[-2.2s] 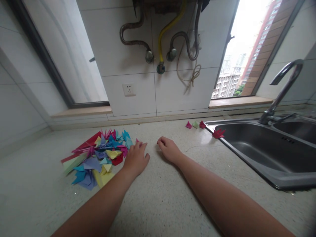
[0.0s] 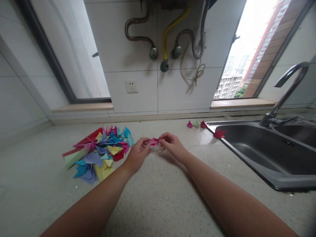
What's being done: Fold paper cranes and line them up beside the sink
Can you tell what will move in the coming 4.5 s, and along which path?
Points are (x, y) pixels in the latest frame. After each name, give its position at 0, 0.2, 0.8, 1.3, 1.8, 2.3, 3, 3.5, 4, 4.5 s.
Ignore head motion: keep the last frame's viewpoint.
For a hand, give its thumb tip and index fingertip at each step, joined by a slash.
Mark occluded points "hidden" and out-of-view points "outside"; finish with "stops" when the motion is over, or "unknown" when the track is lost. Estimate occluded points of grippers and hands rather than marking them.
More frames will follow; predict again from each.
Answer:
light pink paper crane: (155, 142) (154, 142) (155, 143) (154, 141) (149, 145) stops
left hand: (151, 144)/(152, 141) (149, 143)/(151, 141) (149, 141)/(151, 142) (153, 146)/(153, 138) (156, 149)/(153, 140) stops

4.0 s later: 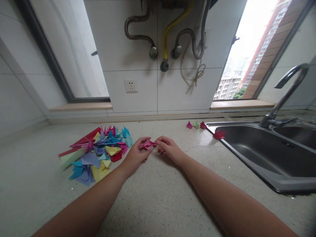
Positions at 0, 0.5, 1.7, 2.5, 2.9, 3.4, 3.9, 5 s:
left hand: (152, 149)/(151, 139) (153, 150)/(150, 137) (149, 143)/(150, 143) (149, 144)/(150, 142) (150, 145)/(149, 141) (147, 143)/(147, 141) (145, 141)/(146, 144) (144, 144)/(143, 146)
right hand: (156, 142)/(155, 144) (155, 145)/(155, 144) (156, 144)/(156, 142) (155, 144)/(155, 144) (155, 144)/(156, 143) (155, 144)/(156, 142) (155, 146)/(155, 144) (151, 158)/(146, 151)

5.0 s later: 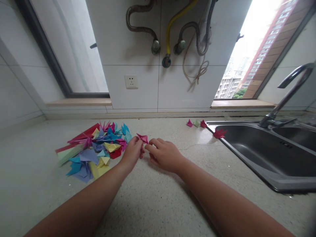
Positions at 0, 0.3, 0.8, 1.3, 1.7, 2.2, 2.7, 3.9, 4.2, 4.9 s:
light pink paper crane: (143, 138) (145, 138) (184, 121) (180, 123) (184, 120) (182, 122) (180, 122) (181, 121) (184, 121) (167, 122)
left hand: (144, 141)/(143, 143) (143, 138)/(143, 143) (145, 141)/(146, 146) (150, 144)/(149, 148) (150, 144)/(149, 148) (150, 145)/(150, 148) (150, 146)/(150, 148) (151, 147)/(151, 150) (151, 147)/(151, 150) (150, 145)/(150, 147)
right hand: (151, 155)/(147, 148) (155, 150)/(151, 147) (183, 132)/(183, 125) (181, 132)/(179, 123) (184, 128)/(184, 123) (183, 127)/(183, 125) (169, 133)/(170, 133) (179, 130)/(182, 123) (185, 129)/(184, 126) (172, 126)/(172, 124)

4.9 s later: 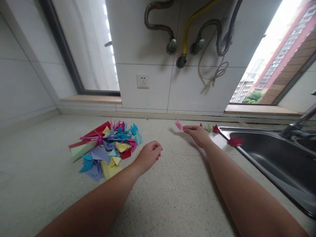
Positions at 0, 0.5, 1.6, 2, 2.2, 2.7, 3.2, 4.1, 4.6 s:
light pink paper crane: (179, 125) (161, 138) (158, 141) (158, 140) (158, 140) (157, 138) (155, 138) (171, 127) (195, 127)
left hand: (162, 148)/(162, 151) (163, 143)/(162, 141) (163, 145)/(162, 143) (162, 144)/(162, 143) (162, 144)/(161, 145) (160, 143)/(160, 140) (155, 137)/(156, 136) (154, 140)/(153, 136) (156, 143)/(157, 140)
right hand: (185, 130)/(183, 128) (168, 144)/(166, 141) (165, 144)/(164, 141) (164, 145)/(163, 142) (163, 146)/(163, 143) (163, 144)/(162, 141) (159, 142)/(160, 139) (177, 129)/(176, 129) (197, 128)/(197, 128)

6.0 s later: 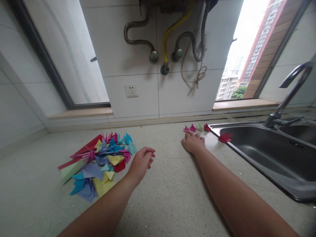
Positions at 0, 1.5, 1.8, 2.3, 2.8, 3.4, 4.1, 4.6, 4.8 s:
left hand: (152, 153)/(154, 152) (154, 154)/(156, 154) (156, 155)/(157, 154) (156, 155)/(158, 155) stops
right hand: (184, 138)/(186, 133) (173, 138)/(176, 133) (173, 137)/(177, 132) (173, 137)/(177, 131) (173, 137)/(175, 134) (197, 132)/(196, 127) (195, 134)/(193, 131) stops

